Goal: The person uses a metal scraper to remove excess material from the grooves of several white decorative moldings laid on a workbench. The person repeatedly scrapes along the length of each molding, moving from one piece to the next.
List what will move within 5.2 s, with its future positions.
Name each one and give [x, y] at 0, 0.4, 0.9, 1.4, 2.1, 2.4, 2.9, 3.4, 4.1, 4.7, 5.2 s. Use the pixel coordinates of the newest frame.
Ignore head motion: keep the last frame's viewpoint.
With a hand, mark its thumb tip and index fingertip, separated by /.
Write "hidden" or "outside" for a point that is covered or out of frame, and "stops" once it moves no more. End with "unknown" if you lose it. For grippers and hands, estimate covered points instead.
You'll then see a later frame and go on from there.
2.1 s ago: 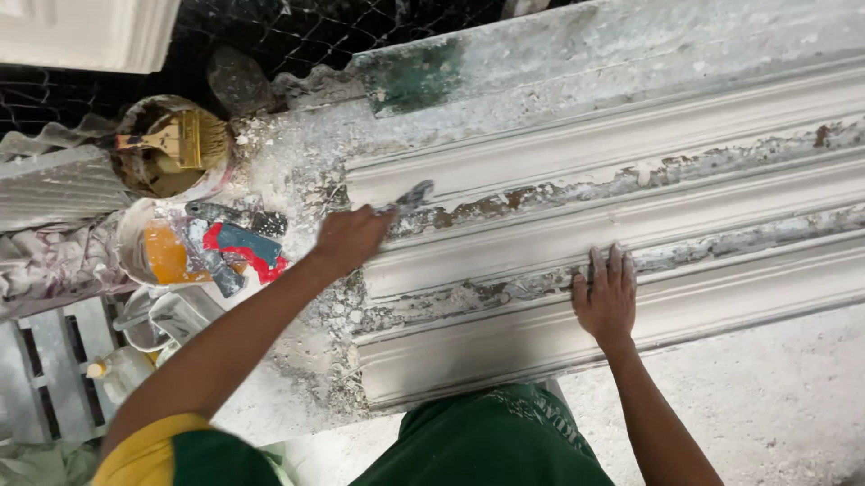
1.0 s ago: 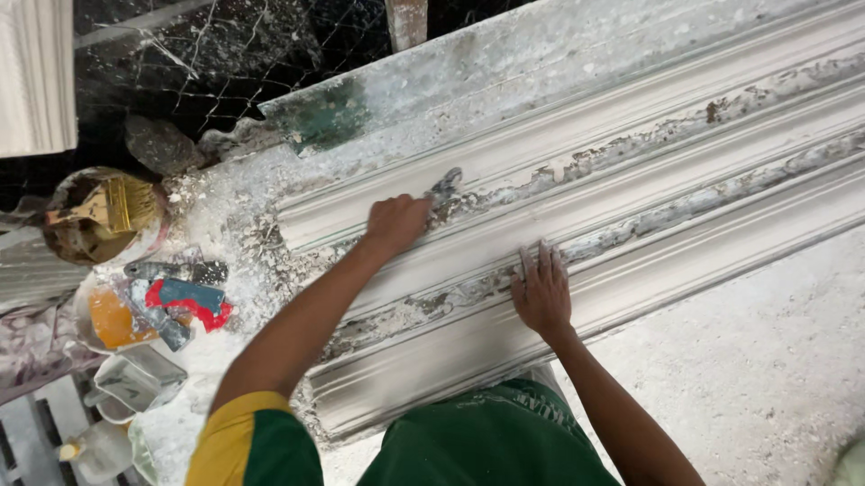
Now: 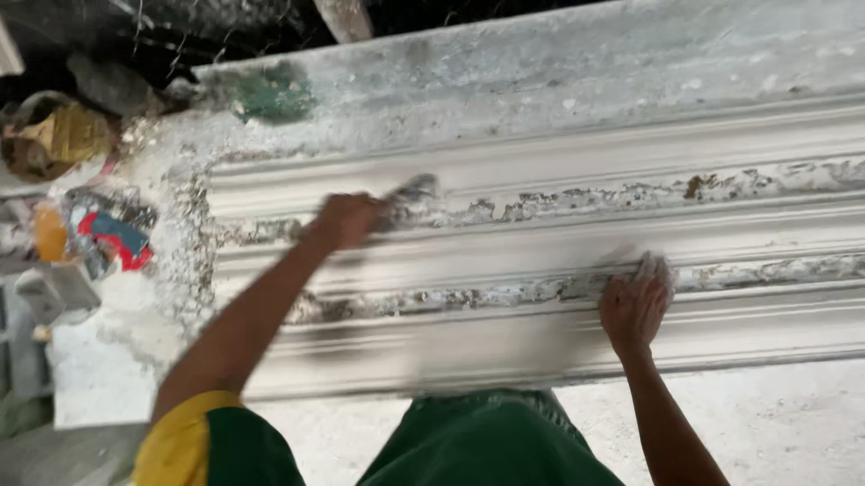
metal scraper with purple handle: [404, 194] [448, 189] [365, 245] [337, 424] [320, 404] [348, 368] [328, 399] [357, 372] [368, 397] [356, 476] [358, 467]
left hand: [384, 220]/[398, 205] [426, 216]/[429, 203] [365, 276]/[354, 251] [354, 427]/[345, 422] [322, 419]/[343, 413] [353, 365]/[358, 362] [331, 415]/[346, 414] [367, 379]/[364, 382] [377, 414]/[378, 411] outside [373, 478]/[366, 478]
right hand: [619, 274]/[651, 251] [624, 267]/[660, 242] [554, 242]/[572, 222] [402, 311]/[391, 299] [397, 320]/[392, 305] [389, 338]/[387, 324] [384, 358]/[376, 347] [411, 338]/[408, 326] [415, 359]/[412, 349] [378, 358]/[372, 339] [363, 370]/[359, 348]

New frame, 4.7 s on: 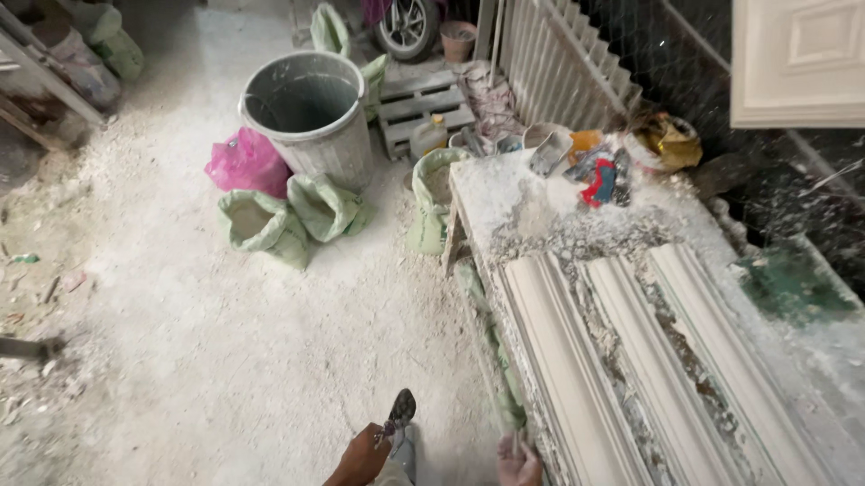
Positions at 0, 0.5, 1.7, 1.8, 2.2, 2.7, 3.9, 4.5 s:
metal scraper with purple handle: [396, 417] [405, 419] [415, 409] [412, 410] [399, 414] [392, 415] [428, 347] outside
left hand: [391, 436]/[383, 430] [399, 438]/[392, 428] [413, 425]/[406, 419] [409, 427]/[402, 421] [393, 435]/[388, 425] [390, 434]/[382, 421] [424, 373]/[421, 361] outside/[632, 483]
right hand: [524, 427]/[531, 414] [522, 418]/[529, 404] [517, 396]/[520, 382] [523, 393]/[527, 381] [504, 410]/[510, 400] [514, 394]/[531, 398] outside outside

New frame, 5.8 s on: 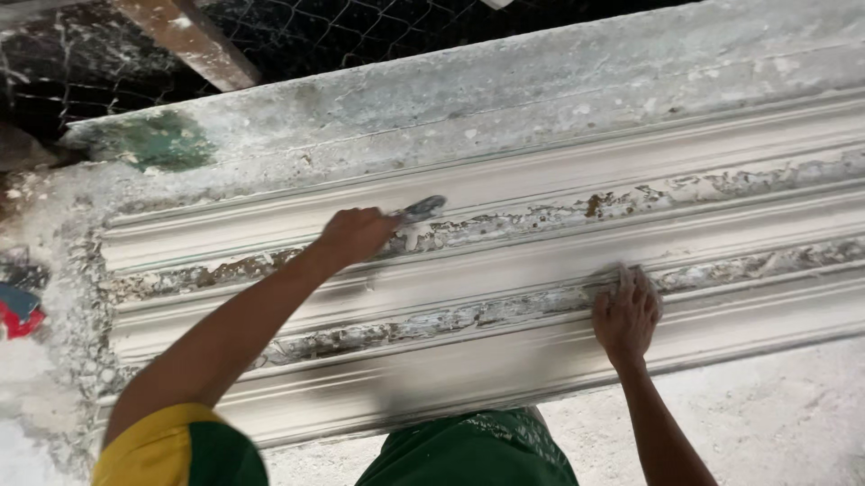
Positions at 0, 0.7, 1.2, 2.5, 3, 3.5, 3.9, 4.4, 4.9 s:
metal scraper with purple handle: [412, 213] [421, 215] [438, 212] [592, 178] [582, 185] [619, 173] [650, 167] [686, 158] [749, 152]
left hand: [378, 242]/[393, 227] [391, 240]/[411, 223] [411, 239]/[427, 223] [567, 200]/[573, 194] [569, 207]/[572, 195] [601, 203]/[601, 191] [632, 192]/[637, 181] [659, 185]/[662, 178] [723, 177]/[725, 171]
right hand: [605, 291]/[626, 263] [600, 296]/[628, 264] [601, 291]/[627, 264] [648, 285]/[665, 258] [811, 255]/[830, 232] [811, 252]/[835, 228] [824, 244]/[849, 220] [831, 242]/[861, 215] [832, 258]/[860, 230]

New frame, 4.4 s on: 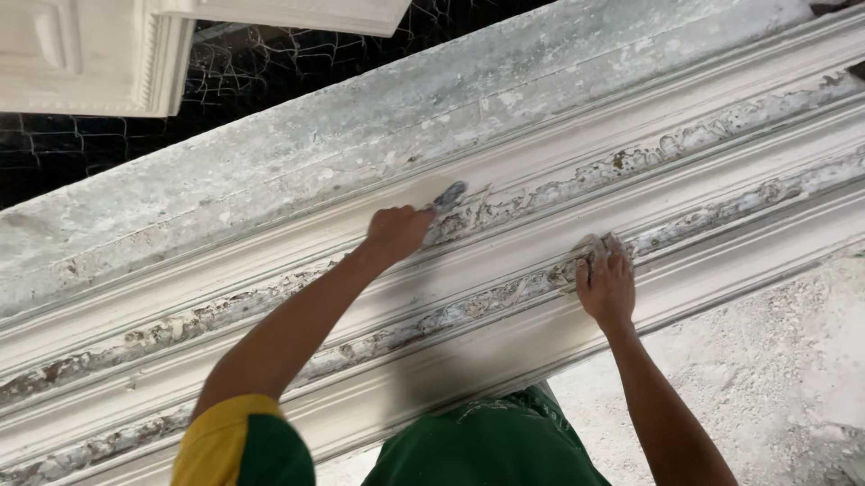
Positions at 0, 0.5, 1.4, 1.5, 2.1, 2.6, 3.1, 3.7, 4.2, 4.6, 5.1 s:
metal scraper with purple handle: [442, 201] [502, 184] [538, 173] [520, 180] [536, 167] [581, 151] [581, 152] [635, 137] [653, 133] [690, 113] [604, 221]
left hand: [420, 230]/[429, 222] [480, 211]/[489, 204] [522, 200]/[529, 188] [507, 207]/[510, 198] [516, 192]/[526, 183] [562, 174]/[568, 166] [578, 175]/[579, 169] [613, 161]/[615, 156] [651, 152]/[657, 144] [671, 135]/[674, 137] [612, 251]/[588, 230]
right hand: [580, 257]/[596, 228] [588, 271]/[606, 241] [718, 197]/[743, 181] [718, 197]/[745, 180] [717, 186]/[746, 170] [721, 202]/[743, 179] [843, 144]/outside [845, 146]/[854, 142] [848, 148]/[859, 144] [851, 141]/outside [853, 164]/outside

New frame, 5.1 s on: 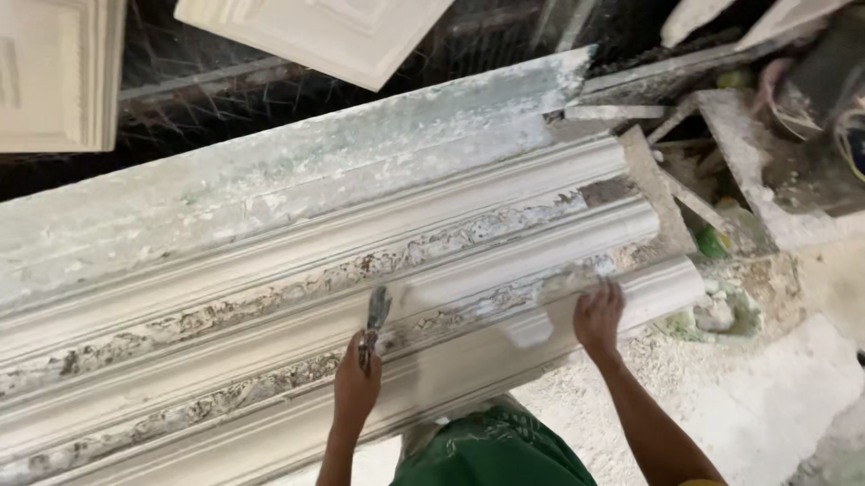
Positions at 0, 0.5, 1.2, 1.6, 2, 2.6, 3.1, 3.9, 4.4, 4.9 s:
metal scraper with purple handle: [374, 321] [428, 293] [450, 223] [453, 230] [468, 225] [499, 219] [563, 200] [634, 163] [508, 160] [425, 296]
left hand: [376, 352]/[360, 330] [422, 322]/[417, 303] [444, 238]/[452, 232] [448, 250]/[452, 243] [462, 243]/[467, 236] [498, 234]/[503, 231] [541, 221]/[540, 220] [616, 183]/[617, 182] [480, 173]/[489, 161] [442, 322]/[413, 309]
right hand: [583, 280]/[604, 264] [593, 287]/[609, 265] [628, 255]/[642, 236] [629, 268]/[639, 251] [626, 272]/[640, 254] [629, 281]/[642, 258] [629, 276]/[643, 254] [628, 272]/[644, 252] [629, 271]/[644, 251] [629, 252]/[642, 230]

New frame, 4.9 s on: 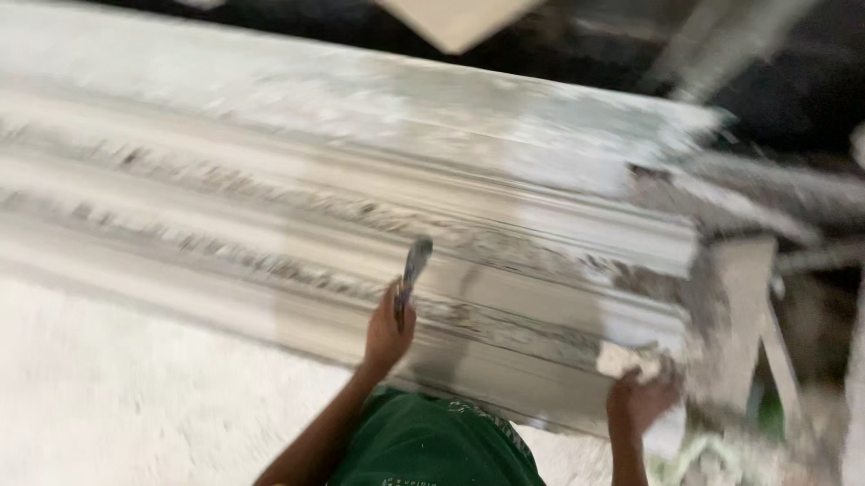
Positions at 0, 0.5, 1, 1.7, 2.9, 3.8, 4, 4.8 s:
metal scraper with purple handle: [411, 273] [239, 394] [115, 449] outside outside outside outside outside
left hand: [410, 305]/[395, 277] [246, 417]/[235, 401] [128, 463]/[120, 457] outside outside outside outside outside
right hand: [639, 360]/[670, 347] [393, 337]/[404, 316] [199, 344]/[189, 337] outside/[10, 312] outside outside outside outside/[43, 262]

